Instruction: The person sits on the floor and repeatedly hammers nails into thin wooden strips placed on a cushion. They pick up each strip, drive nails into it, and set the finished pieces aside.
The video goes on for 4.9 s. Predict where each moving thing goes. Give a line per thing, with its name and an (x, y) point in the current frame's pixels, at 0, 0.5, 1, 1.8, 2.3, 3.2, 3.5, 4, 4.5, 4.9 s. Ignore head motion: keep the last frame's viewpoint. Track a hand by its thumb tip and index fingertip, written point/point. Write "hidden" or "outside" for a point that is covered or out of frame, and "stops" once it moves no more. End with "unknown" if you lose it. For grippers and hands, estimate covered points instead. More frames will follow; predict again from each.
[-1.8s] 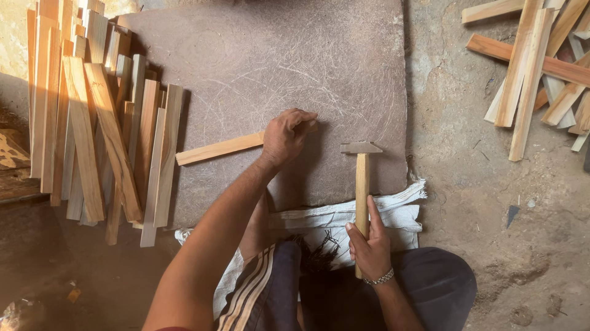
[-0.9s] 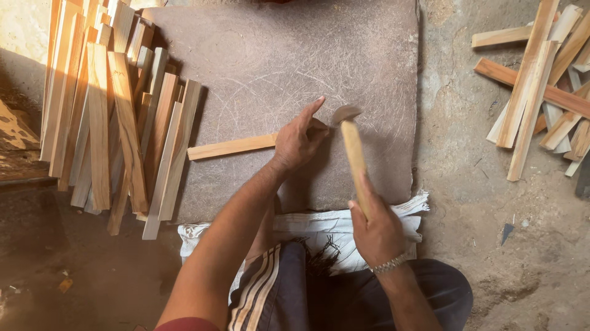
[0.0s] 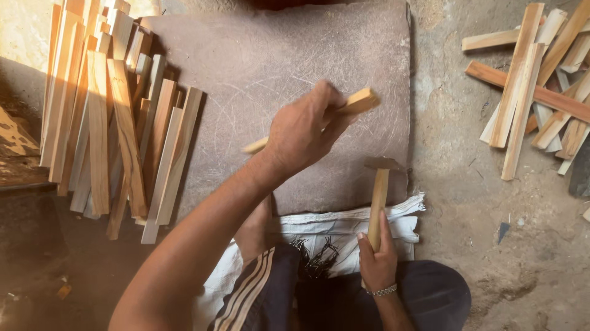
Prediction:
wooden-handled hammer: (379, 204) (373, 198) (357, 187) (369, 203) (364, 206) (362, 197) (354, 181) (342, 178) (365, 224) (367, 214)
orange-tan wooden strip: (312, 122) (269, 147) (259, 149) (259, 149) (257, 151) (252, 149) (255, 149) (254, 148) (258, 153) (529, 82)
left hand: (338, 119)/(328, 102) (213, 149)/(188, 137) (316, 266)/(315, 261) (316, 190)/(315, 186) (319, 141)/(322, 139) (321, 141)/(326, 125) (320, 142)/(318, 106) (309, 140)/(312, 107) (264, 157)/(266, 147) (459, 127)/(450, 80)
right hand: (361, 237)/(384, 214) (356, 229)/(378, 206) (344, 221)/(364, 195) (351, 237)/(375, 211) (348, 238)/(370, 213) (350, 232)/(371, 205) (340, 214)/(357, 187) (344, 211)/(355, 190) (351, 251)/(371, 226) (350, 246)/(370, 219)

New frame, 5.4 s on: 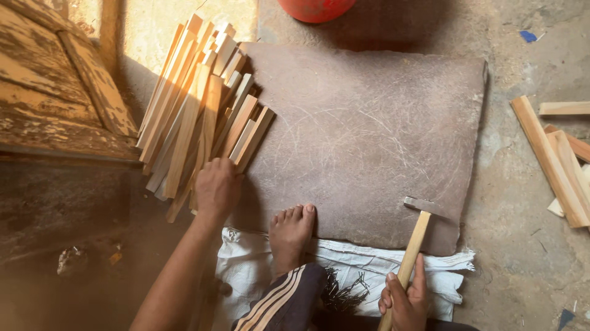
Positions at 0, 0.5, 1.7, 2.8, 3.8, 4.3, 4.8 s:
wooden-handled hammer: (413, 248) (413, 246) (402, 243) (403, 249) (393, 225) (389, 227) (415, 244)
orange grained wooden strip with pale side: (244, 154) (259, 165) (315, 165) (302, 166) (303, 164) (308, 164) (315, 180)
left hand: (243, 174)/(234, 168) (264, 175)/(255, 161) (353, 292)/(353, 286) (368, 169)/(369, 170) (367, 178)/(372, 147) (360, 176)/(370, 145) (367, 190)/(369, 177)
right hand: (391, 275)/(420, 254) (390, 273)/(419, 253) (381, 270)/(407, 247) (380, 275)/(408, 253) (374, 252)/(396, 231) (379, 251)/(396, 234) (414, 199)/(442, 185)

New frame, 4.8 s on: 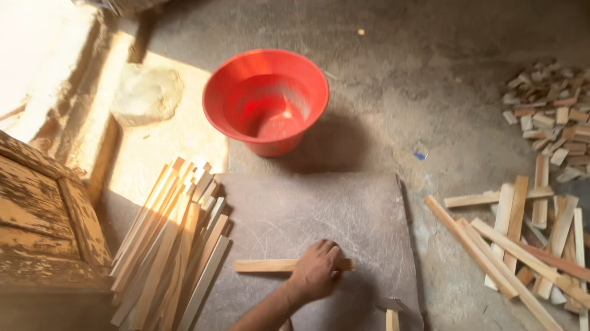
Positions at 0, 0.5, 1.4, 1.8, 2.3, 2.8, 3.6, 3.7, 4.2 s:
wooden-handled hammer: (392, 321) (391, 296) (370, 308) outside (379, 324) (379, 328) (380, 326) (380, 326) (367, 288)
orange grained wooden strip with pale side: (292, 266) (292, 226) (281, 249) (281, 249) (281, 249) (281, 249) (278, 246) stops
left hand: (340, 270)/(340, 258) (251, 227)/(232, 218) outside outside (331, 298)/(331, 297) (332, 255)/(332, 254) (331, 242)/(334, 242) (332, 243)/(334, 242) (333, 247)/(327, 219)
right hand: (381, 274)/(401, 258) (375, 293)/(397, 275) outside/(377, 317) outside outside outside outside outside (355, 321)/(371, 297)

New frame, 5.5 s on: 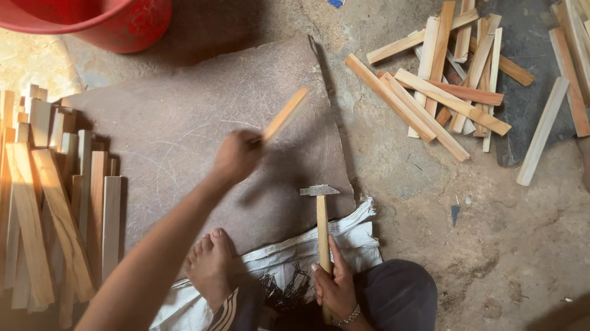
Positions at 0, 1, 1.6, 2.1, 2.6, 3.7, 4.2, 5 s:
wooden-handled hammer: (323, 232) (329, 228) (327, 223) (285, 192) (288, 206) (311, 230) stops
orange grained wooden strip with pale side: (263, 138) (412, 130) stops
pale cream wooden strip: (111, 234) (111, 234) (215, 179) (179, 182) (179, 182) (179, 182) (179, 182) (186, 176)
left hand: (268, 147)/(268, 141) (128, 226)/(123, 225) (223, 179)/(229, 171) (297, 296)/(301, 291) (302, 294)/(307, 289) (294, 287)/(294, 284) (288, 279)/(288, 279) (255, 160)/(259, 158)
right hand: (314, 266)/(329, 236) (318, 259)/(336, 228) (317, 258)/(336, 227) (278, 231)/(298, 196) (279, 244)/(299, 209) (304, 270)/(320, 235) stops

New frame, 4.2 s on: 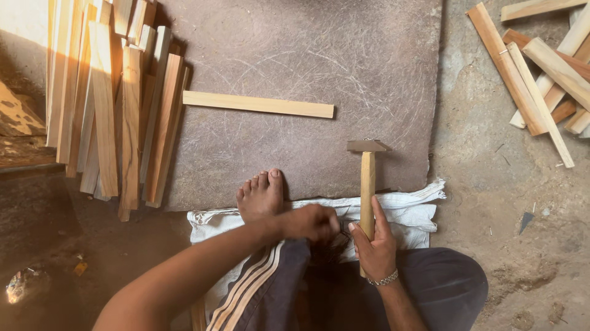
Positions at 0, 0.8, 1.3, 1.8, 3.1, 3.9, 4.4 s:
wooden-handled hammer: (367, 190) (367, 189) (368, 188) (361, 156) (392, 190) (388, 191) (380, 167)
pale cream wooden strip: (258, 105) (259, 103) (258, 102) (256, 105) (266, 85) (274, 141) (269, 125)
left hand: (333, 231)/(333, 232) (328, 104)/(333, 102) (332, 109)/(334, 107) (330, 115)/(327, 74) (242, 69)/(216, 46) (288, 145)/(293, 126) (327, 239)/(339, 236)
right hand: (352, 227)/(374, 196) (351, 225)/(375, 195) (352, 221)/(375, 195) (349, 190)/(368, 162) (373, 216)/(399, 195) (367, 218)/(393, 195) (364, 200)/(386, 174)

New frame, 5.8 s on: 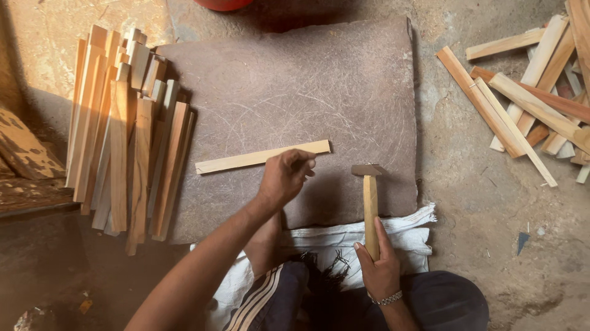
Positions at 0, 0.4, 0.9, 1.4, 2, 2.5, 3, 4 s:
wooden-handled hammer: (371, 212) (368, 213) (370, 214) (373, 194) (346, 190) (370, 232) (360, 221) (373, 215)
pale cream wooden strip: (263, 157) (260, 158) (260, 157) (259, 157) (261, 160) (259, 158) (561, 66) hidden
brown dark-grained wooden strip: (140, 172) (140, 172) (140, 172) (140, 172) (140, 172) (140, 172) (140, 172) (253, 148)
left hand: (309, 162)/(311, 161) (317, 142)/(322, 139) (322, 142)/(326, 140) (324, 150)/(322, 126) (313, 148)/(315, 114) (254, 167)/(258, 156) (452, 111)/(439, 80) (242, 158)/(245, 160)
right hand: (355, 245)/(378, 219) (354, 246)/(376, 220) (355, 247)/(378, 220) (355, 227)/(375, 203) (346, 223)/(359, 202) (353, 265)/(375, 241) (351, 254)/(370, 230) (359, 242)/(381, 217)

